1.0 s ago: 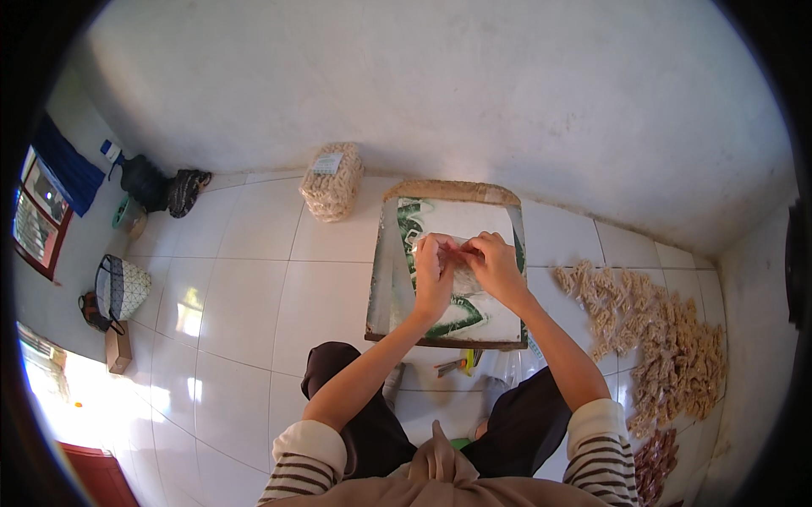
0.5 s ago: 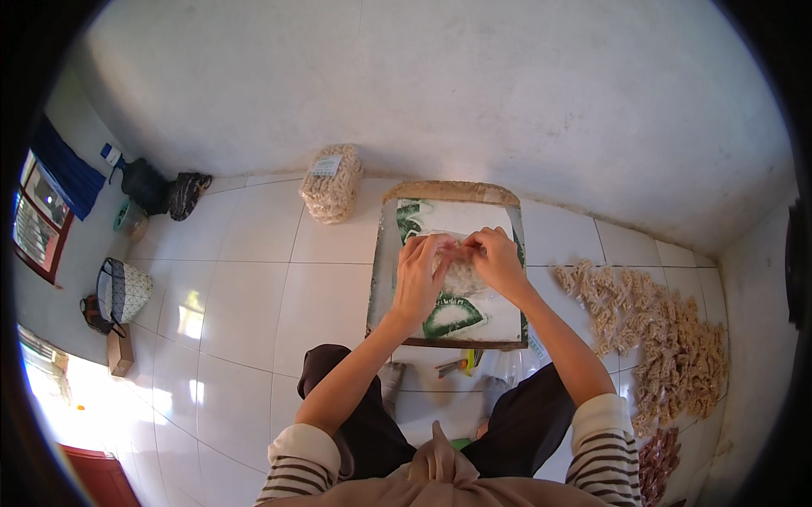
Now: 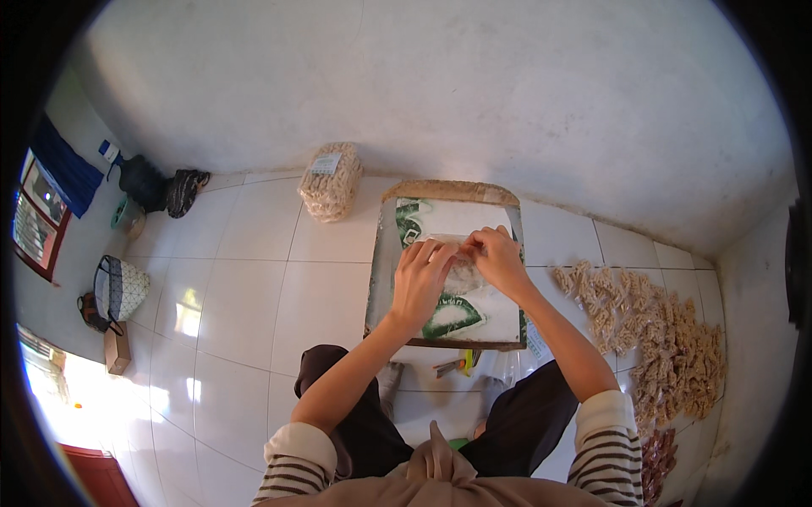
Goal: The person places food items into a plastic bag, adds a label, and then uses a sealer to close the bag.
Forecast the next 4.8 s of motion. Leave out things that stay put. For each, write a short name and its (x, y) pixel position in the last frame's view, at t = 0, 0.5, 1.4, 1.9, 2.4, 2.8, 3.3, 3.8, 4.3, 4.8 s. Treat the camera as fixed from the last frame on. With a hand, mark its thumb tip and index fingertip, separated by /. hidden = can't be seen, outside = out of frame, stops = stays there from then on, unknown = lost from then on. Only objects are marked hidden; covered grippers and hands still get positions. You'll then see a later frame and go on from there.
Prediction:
right hand: (468, 250)/(466, 250) (471, 250)/(474, 246) (481, 254)/(487, 252) (480, 262)/(484, 249) (482, 271)/(476, 256) (484, 265)/(478, 252) (484, 269)/(478, 257) (468, 270)/(466, 256) stops

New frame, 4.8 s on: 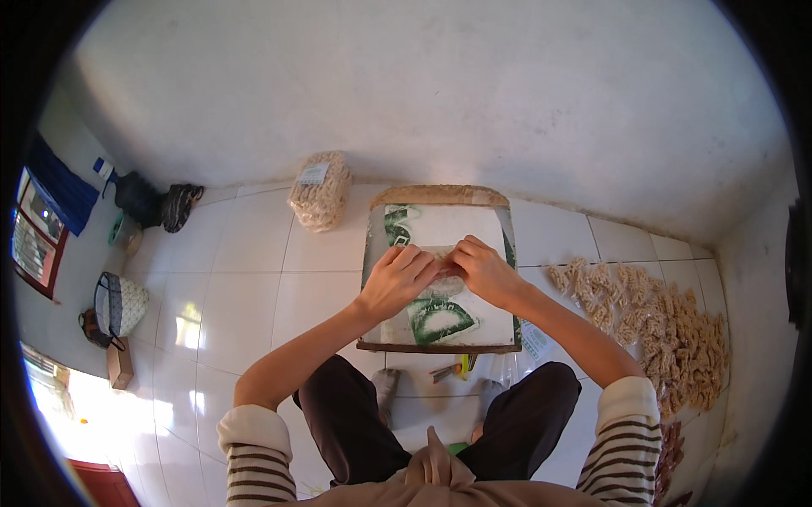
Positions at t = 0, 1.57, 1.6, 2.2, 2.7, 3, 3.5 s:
clear labeled plastic bag of snacks: (444, 271) (437, 275) (438, 275) (446, 297) (440, 277) (441, 271) (443, 270)
left hand: (432, 277)/(435, 265) (434, 268)/(431, 260) (434, 268)/(432, 260) (417, 328)/(407, 315) (432, 307)/(437, 315) (437, 309)/(439, 316) (441, 319)/(440, 327)
right hand: (458, 274)/(451, 266) (452, 272)/(454, 262) (451, 274)/(451, 264) (458, 331)/(448, 321) (450, 321)/(444, 313) (450, 325)/(446, 317) (460, 322)/(459, 325)

